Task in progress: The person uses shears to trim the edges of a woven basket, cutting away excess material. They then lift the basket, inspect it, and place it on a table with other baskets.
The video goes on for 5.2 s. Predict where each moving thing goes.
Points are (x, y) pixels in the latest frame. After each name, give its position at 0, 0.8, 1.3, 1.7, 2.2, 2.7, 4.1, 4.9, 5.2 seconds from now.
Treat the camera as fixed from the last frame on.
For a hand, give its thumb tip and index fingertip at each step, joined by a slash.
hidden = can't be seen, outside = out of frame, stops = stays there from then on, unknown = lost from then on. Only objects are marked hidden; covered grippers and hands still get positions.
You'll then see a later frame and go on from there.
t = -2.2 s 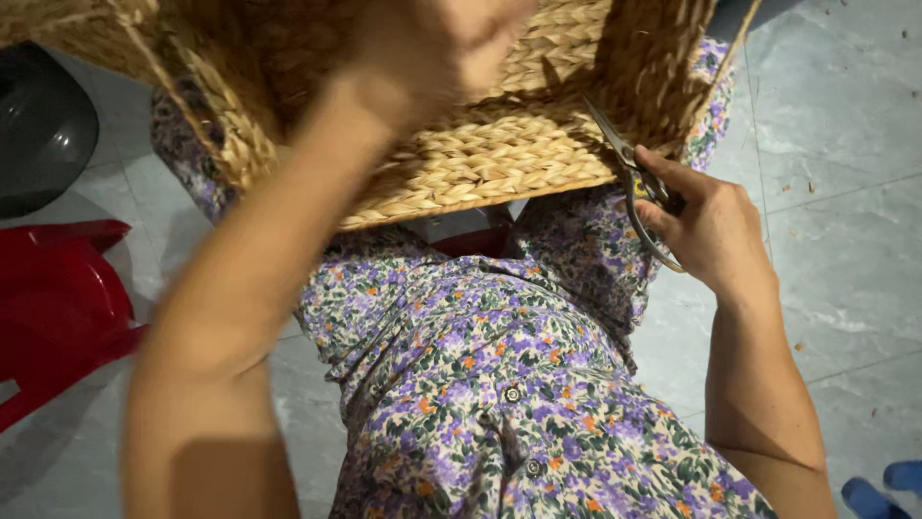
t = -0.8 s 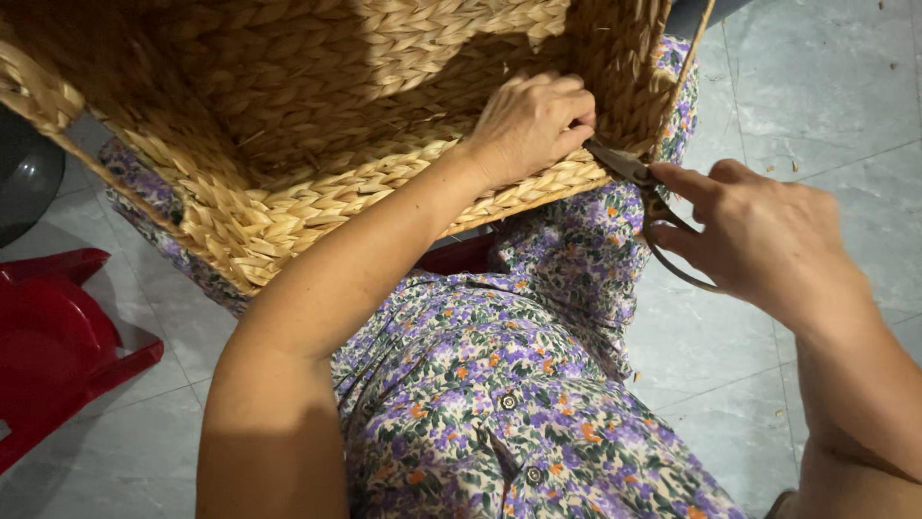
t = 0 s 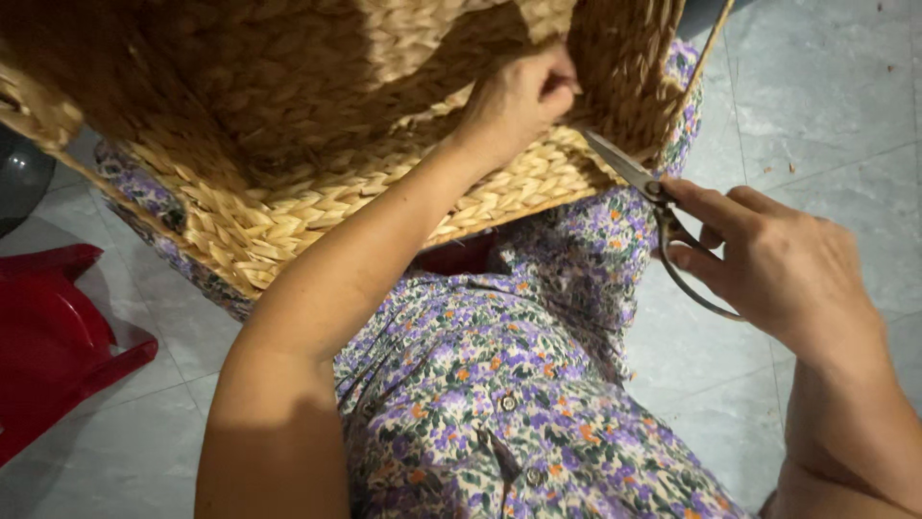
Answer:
metal shears: (660, 202) (626, 194) (591, 186) (623, 204) (616, 207) (619, 172) (593, 178) (543, 141) (543, 147)
left hand: (563, 85)/(561, 78) (540, 121)/(536, 117) (539, 118)/(535, 120) (512, 49)/(527, 44) (536, 96)/(532, 92) (535, 80)/(530, 75) (468, 92)/(475, 88) (481, 91)/(485, 92) (483, 79)/(484, 87)
right hand: (677, 252)/(675, 187) (647, 256)/(642, 177) (604, 223)/(595, 159) (644, 251)/(633, 190) (635, 262)/(631, 194) (634, 249)/(638, 160) (613, 236)/(605, 152) (550, 174)/(538, 119) (557, 178)/(543, 133)

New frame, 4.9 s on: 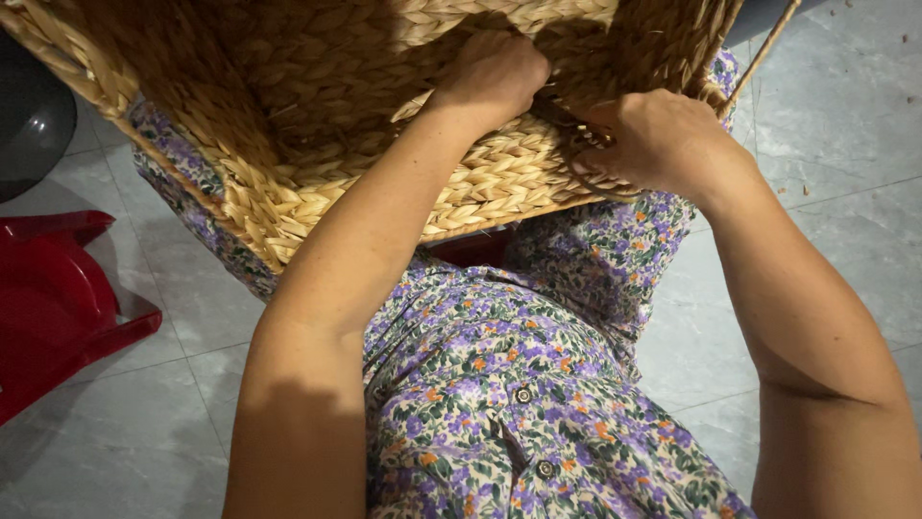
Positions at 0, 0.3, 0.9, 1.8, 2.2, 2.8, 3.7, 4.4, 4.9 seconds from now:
rectangular woven basket: (389, 87) (392, 86) (411, 92) (400, 90) (402, 95) (403, 100) (425, 117) (431, 117) (438, 128)
metal shears: (576, 133) (576, 139) (599, 190) (566, 141) (586, 194) (590, 207) (604, 240) (580, 235) (597, 225)
left hand: (514, 81)/(517, 83) (517, 69)/(516, 77) (497, 76)/(496, 77) (502, 88)/(510, 77) (528, 28)/(516, 26) (487, 73)/(500, 68) (484, 203)/(475, 189) (470, 149)/(458, 149) (468, 210)/(481, 197)
right hand: (581, 166)/(572, 111) (588, 170)/(577, 125) (619, 226)/(610, 175) (573, 165)/(559, 110) (604, 218)/(594, 171) (608, 245)/(600, 191) (629, 293)/(607, 223) (603, 265)/(582, 215) (626, 262)/(608, 212)

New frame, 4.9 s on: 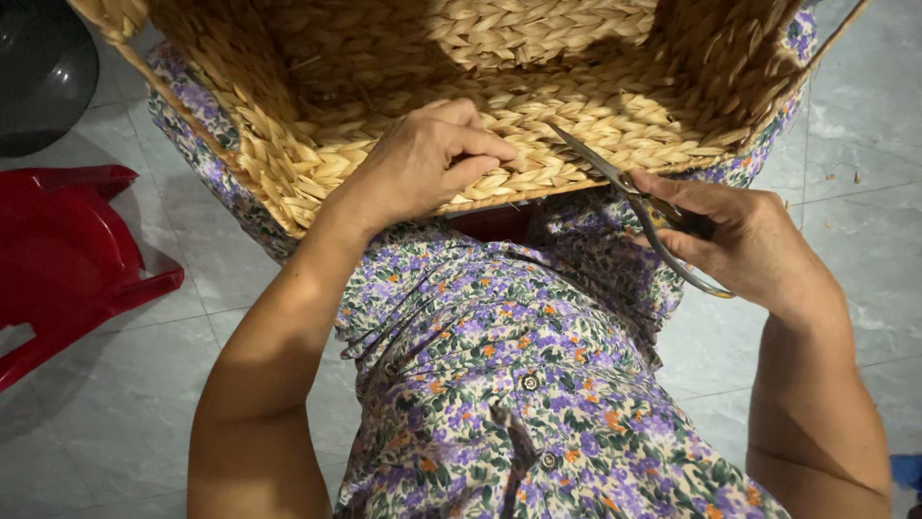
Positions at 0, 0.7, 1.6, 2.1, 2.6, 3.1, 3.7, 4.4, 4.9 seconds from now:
rectangular woven basket: (468, 72) (466, 75) (478, 80) (482, 78) (483, 71) (486, 69) (485, 67) (502, 60) (508, 52)
metal shears: (634, 195) (649, 203) (643, 225) (604, 219) (589, 208) (586, 203) (584, 205) (586, 189) (569, 140)
left hand: (494, 168)/(509, 154) (464, 172)/(468, 165) (460, 189)/(459, 179) (455, 187)/(457, 179) (469, 185)/(458, 183) (463, 183)/(454, 179) (463, 189)/(454, 187) (395, 88)/(413, 89) (433, 116)/(420, 124)
right hand: (662, 238)/(648, 180) (661, 234)/(655, 182) (671, 276)/(654, 208) (640, 265)/(604, 199) (639, 253)/(594, 200) (639, 250)/(589, 195) (633, 249)/(587, 200) (633, 232)/(595, 179) (611, 187)/(575, 128)

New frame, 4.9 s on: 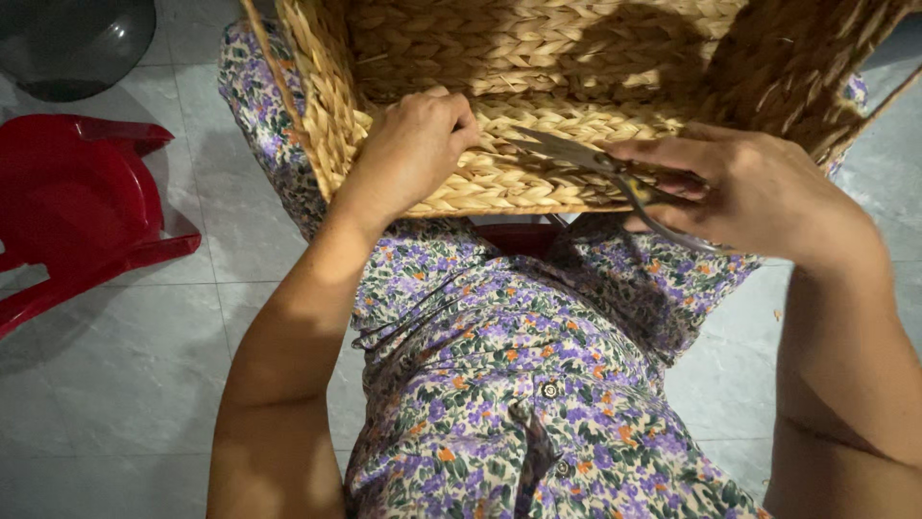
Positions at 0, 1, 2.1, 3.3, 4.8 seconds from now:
rectangular woven basket: (562, 72) (561, 79) (553, 78) (542, 84) (539, 87)
metal shears: (611, 167) (566, 186) (545, 191) (511, 197) (458, 215)
left hand: (477, 124)/(462, 131) (451, 168)/(454, 159) (404, 147)/(404, 138) (372, 176)/(363, 184) (360, 162)/(362, 158)
right hand: (646, 219)/(620, 156) (602, 228)/(572, 177) (587, 233)/(549, 171) (557, 236)/(514, 184) (503, 255)/(456, 200)

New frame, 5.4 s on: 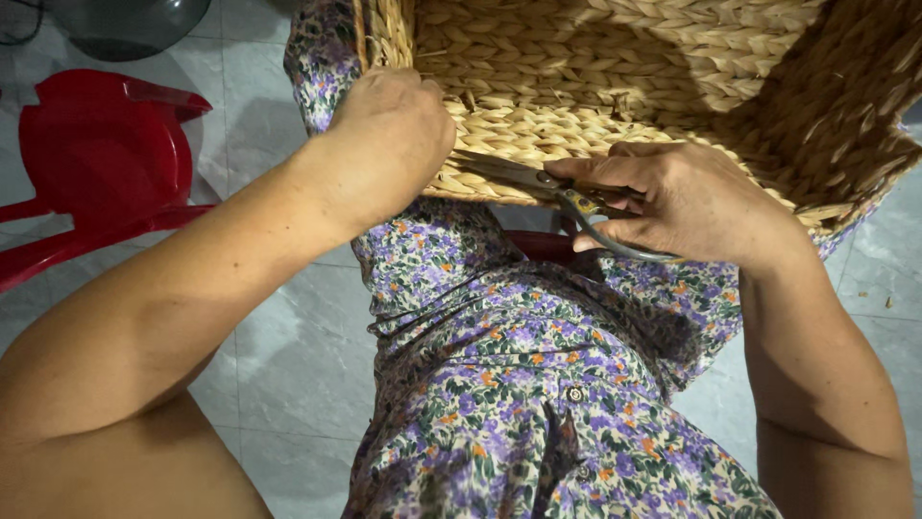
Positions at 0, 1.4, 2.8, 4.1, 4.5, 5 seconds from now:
metal shears: (556, 187) (551, 194) (597, 197) (759, 131) (638, 155) (612, 145)
left hand: (420, 141)/(421, 133) (435, 99)/(454, 65) (452, 129)/(464, 120) (512, 102)/(512, 103) (502, 100)/(502, 91) (494, 94)/(501, 92)
right hand: (596, 236)/(564, 181) (593, 242)/(550, 180) (636, 231)/(603, 176) (748, 158)/(753, 115) (658, 199)/(646, 139) (626, 176)/(615, 127)

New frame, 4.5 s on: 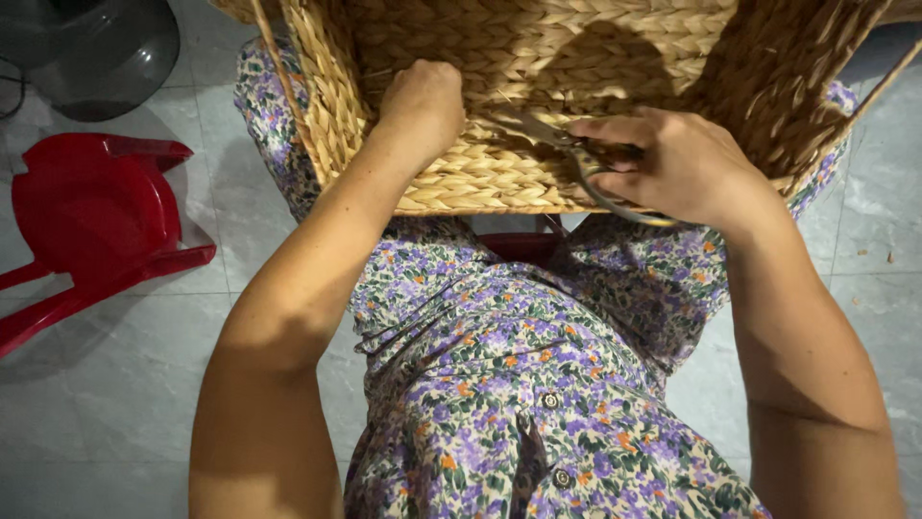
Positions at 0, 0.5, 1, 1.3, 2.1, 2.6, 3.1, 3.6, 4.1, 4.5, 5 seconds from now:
rectangular woven basket: (569, 75) (564, 74) (570, 73) (572, 70) (559, 84) (548, 87) (543, 63) (542, 19) (549, 10) (533, 38) (532, 20)
metal shears: (573, 144) (549, 137) (517, 138) (544, 140) (716, 132) (865, 153) (848, 146) (913, 104) (850, 3) outside outside
left hand: (444, 107)/(444, 98) (435, 102)/(443, 99) (447, 100)/(447, 103) (437, 74)/(442, 82) (488, 97)/(486, 104) (591, 190)/(586, 133) (623, 198)/(614, 129) (610, 211)/(616, 151) (594, 198)/(610, 141) (586, 192)/(596, 144) (585, 164)/(596, 127)
right hand: (600, 184)/(578, 127) (567, 166)/(552, 119) (532, 170)/(523, 128) (569, 173)/(556, 127) (710, 169)/(723, 115) (834, 203)/(855, 146) (816, 182)/(836, 141) (905, 163)/(888, 108) outside outside outside

